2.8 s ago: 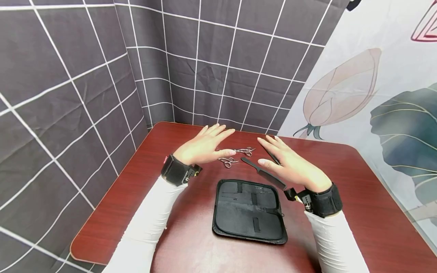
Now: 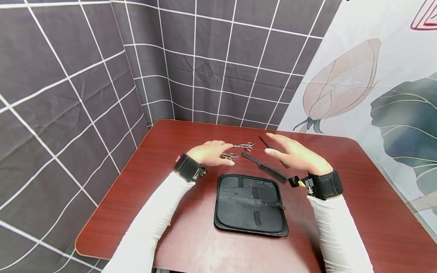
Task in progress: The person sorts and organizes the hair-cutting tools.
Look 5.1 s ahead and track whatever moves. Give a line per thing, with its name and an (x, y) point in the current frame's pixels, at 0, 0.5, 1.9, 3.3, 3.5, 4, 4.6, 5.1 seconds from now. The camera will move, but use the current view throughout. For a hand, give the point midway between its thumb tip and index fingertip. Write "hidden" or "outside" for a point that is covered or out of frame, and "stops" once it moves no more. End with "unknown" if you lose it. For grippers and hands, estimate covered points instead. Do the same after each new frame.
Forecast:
black wide comb with handle: (265, 168) (265, 168) (265, 168) (255, 160) (254, 160) (255, 162) (256, 161) (264, 159)
left hand: (236, 155) (245, 171) (238, 208) (238, 208) unknown
right hand: (270, 142) (268, 147) (261, 158) (259, 162) (259, 162) (258, 161) (258, 161) (259, 153)

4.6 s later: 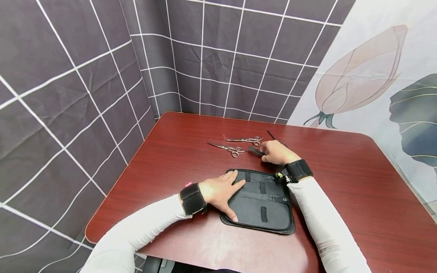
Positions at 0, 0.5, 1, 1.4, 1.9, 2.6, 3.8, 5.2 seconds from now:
black wide comb with handle: (264, 156) (272, 154) (277, 155) (280, 150) (277, 143) (280, 155) (296, 168) (298, 186)
open black zippered tool case: (257, 201) (258, 199) (257, 192) (256, 187) (255, 187) (255, 186) hidden hidden
right hand: (265, 156) (268, 148) (271, 143) (276, 136) (278, 136) (289, 144) (314, 165) (324, 179)

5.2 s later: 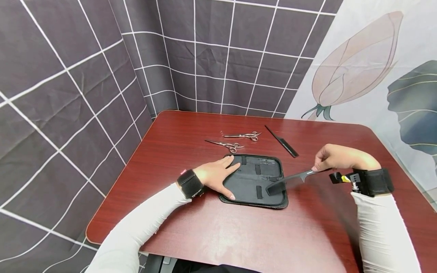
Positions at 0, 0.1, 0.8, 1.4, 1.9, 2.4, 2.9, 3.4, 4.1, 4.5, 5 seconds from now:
black wide comb with handle: (296, 179) (296, 180) (293, 184) (291, 186) (290, 188) (290, 190) (290, 191) (289, 192) (286, 193) stops
right hand: (322, 171) (323, 173) (319, 178) (314, 182) (313, 185) (315, 187) (315, 188) (314, 190) (312, 189) stops

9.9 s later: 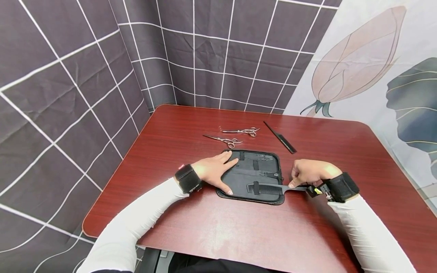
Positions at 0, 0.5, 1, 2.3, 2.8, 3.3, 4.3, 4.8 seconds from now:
right hand: (300, 186) (299, 187) (299, 187) (296, 186) (296, 186) (293, 186) (292, 187) (290, 187)

